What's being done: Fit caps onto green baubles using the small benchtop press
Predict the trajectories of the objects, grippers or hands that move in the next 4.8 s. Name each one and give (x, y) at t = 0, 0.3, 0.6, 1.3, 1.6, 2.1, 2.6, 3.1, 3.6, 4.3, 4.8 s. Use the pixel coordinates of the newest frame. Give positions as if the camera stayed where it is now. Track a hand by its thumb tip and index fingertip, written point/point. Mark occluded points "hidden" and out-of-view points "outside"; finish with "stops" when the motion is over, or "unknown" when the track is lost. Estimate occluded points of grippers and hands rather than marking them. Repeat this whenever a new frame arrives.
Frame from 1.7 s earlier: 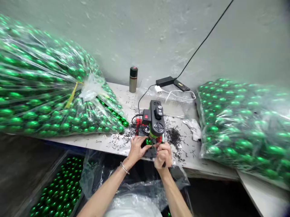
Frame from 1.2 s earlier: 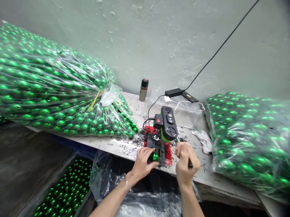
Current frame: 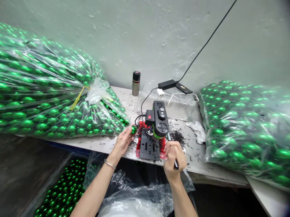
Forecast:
press lever with black grip: (175, 164) (175, 164) (174, 164) (168, 167) (167, 167) (181, 159) (176, 162) (175, 163) stops
shiny green bauble: (133, 130) (146, 141) (149, 143) (151, 145) (151, 144) (148, 147) (144, 169) hidden hidden hidden hidden
shiny green bauble: hidden hidden hidden hidden hidden hidden hidden (127, 121) (130, 126) (149, 142) (149, 141)
left hand: (132, 127)/(134, 125) (148, 142)/(147, 135) (151, 146)/(150, 139) (154, 148)/(152, 141) (153, 148)/(151, 141) (152, 151)/(148, 142) (150, 178)/(142, 162) (127, 122)/(126, 123) (130, 125)/(131, 122) (150, 146)/(150, 140) (149, 144)/(149, 139)
right hand: (171, 149)/(166, 157) (170, 149)/(165, 158) (169, 150)/(165, 158) (165, 157)/(160, 160) (165, 157)/(160, 160) (173, 144)/(169, 154) (171, 148)/(165, 157) stops

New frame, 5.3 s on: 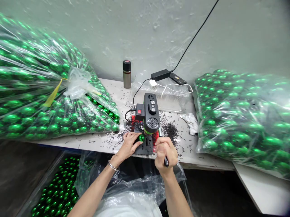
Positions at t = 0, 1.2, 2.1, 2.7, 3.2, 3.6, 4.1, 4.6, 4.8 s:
press lever with black grip: (166, 161) (157, 160) (167, 160) (167, 160) (166, 161) (168, 160) (170, 158) (169, 160) (163, 162)
shiny green bauble: hidden hidden hidden (124, 131) (130, 138) (133, 137) (141, 137) (144, 139) (144, 139)
left hand: (140, 141)/(142, 134) (145, 142)/(144, 136) (118, 122)/(119, 121) (121, 126)/(126, 125) (129, 136)/(131, 136) (132, 136)/(132, 134) (143, 138)/(141, 134) (146, 142)/(144, 136) (145, 142)/(144, 136)
right hand: (160, 146)/(155, 153) (156, 153)/(151, 154) (162, 143)/(159, 153) (161, 145)/(157, 154) (161, 145)/(157, 154) (162, 144)/(157, 154) (164, 141)/(159, 152) (161, 144)/(158, 153) (158, 149)/(154, 154)

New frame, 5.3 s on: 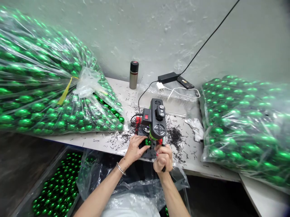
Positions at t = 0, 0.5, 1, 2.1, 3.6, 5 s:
press lever with black grip: (164, 168) (182, 164) (173, 168) (172, 168) (171, 169) (178, 168)
shiny green bauble: hidden hidden hidden (128, 131) (148, 142) (146, 156)
left hand: (149, 145)/(148, 139) (149, 153)/(148, 144) (123, 120)/(123, 119) (130, 132)/(130, 125) (149, 145)/(149, 138) (147, 162)/(147, 150)
right hand: (161, 158)/(156, 159) (174, 146)/(169, 158) (167, 150)/(164, 161) (168, 151)/(163, 162) (166, 153)/(161, 160) (171, 149)/(167, 161)

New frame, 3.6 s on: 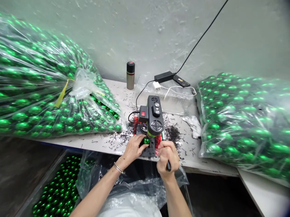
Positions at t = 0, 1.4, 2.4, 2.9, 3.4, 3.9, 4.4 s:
press lever with black grip: (168, 165) (174, 163) (168, 165) stops
shiny green bauble: (146, 140) (145, 154) hidden hidden hidden hidden hidden
shiny green bauble: hidden hidden (122, 122) (143, 137) (137, 139) (136, 139) (145, 140)
left hand: (148, 144)/(147, 136) (145, 160)/(145, 148) (121, 121)/(123, 116) (145, 138)/(144, 134) (136, 140)/(137, 133) (138, 139)/(137, 134) (146, 143)/(146, 136)
right hand: (163, 150)/(158, 157) (168, 146)/(164, 157) (164, 149)/(159, 158) stops

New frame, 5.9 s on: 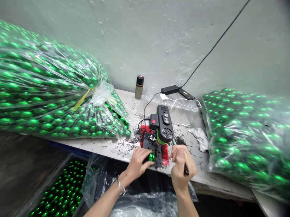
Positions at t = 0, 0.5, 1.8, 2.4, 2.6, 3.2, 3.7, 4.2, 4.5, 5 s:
press lever with black grip: (186, 169) (179, 171) (177, 173) (177, 173) (177, 173) (171, 174) (170, 174) (176, 174) (182, 170) (179, 171)
shiny green bauble: hidden hidden (137, 146) (150, 146) (151, 147) (153, 149) (153, 149) (153, 149) (151, 170) hidden
left hand: (154, 164)/(153, 152) (129, 127)/(129, 128) (135, 143)/(140, 142) (150, 149)/(150, 142) (152, 151)/(152, 144) (155, 152)/(153, 145) (154, 153)/(153, 145) (155, 152)/(154, 145) (151, 162)/(146, 145) (132, 135)/(133, 131)
right hand: (178, 152)/(174, 162) (174, 155)/(170, 166) (173, 157)/(168, 165) (173, 157)/(167, 166) (172, 157)/(168, 166) (168, 162)/(163, 166) (169, 163)/(163, 166) (173, 160)/(168, 166) (177, 152)/(171, 162) (175, 156)/(169, 164)

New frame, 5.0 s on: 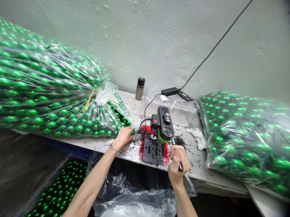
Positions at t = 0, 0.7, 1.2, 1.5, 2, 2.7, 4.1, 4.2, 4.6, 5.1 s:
press lever with black grip: (180, 166) (183, 164) (183, 165) (177, 168) (171, 170) (179, 167) stops
shiny green bauble: (132, 131) (148, 144) (153, 148) (154, 148) (154, 148) (156, 164) hidden hidden hidden hidden
shiny green bauble: hidden hidden hidden hidden hidden hidden (150, 144) (152, 145) (154, 149) (146, 151)
left hand: (133, 134)/(134, 131) (150, 144)/(149, 140) (155, 150)/(154, 144) (156, 150)/(154, 144) (156, 151)/(154, 144) (144, 151)/(144, 141) (151, 146)/(150, 140) (153, 147)/(152, 141) (155, 151)/(154, 145) (148, 154)/(145, 149)
right hand: (176, 152)/(171, 161) (177, 150)/(172, 158) (177, 150)/(173, 159) (172, 155)/(168, 161) (169, 160)/(163, 162) (174, 153)/(170, 160) (173, 154)/(168, 161) (173, 154)/(168, 160) (172, 155)/(168, 160) (172, 154)/(168, 157)

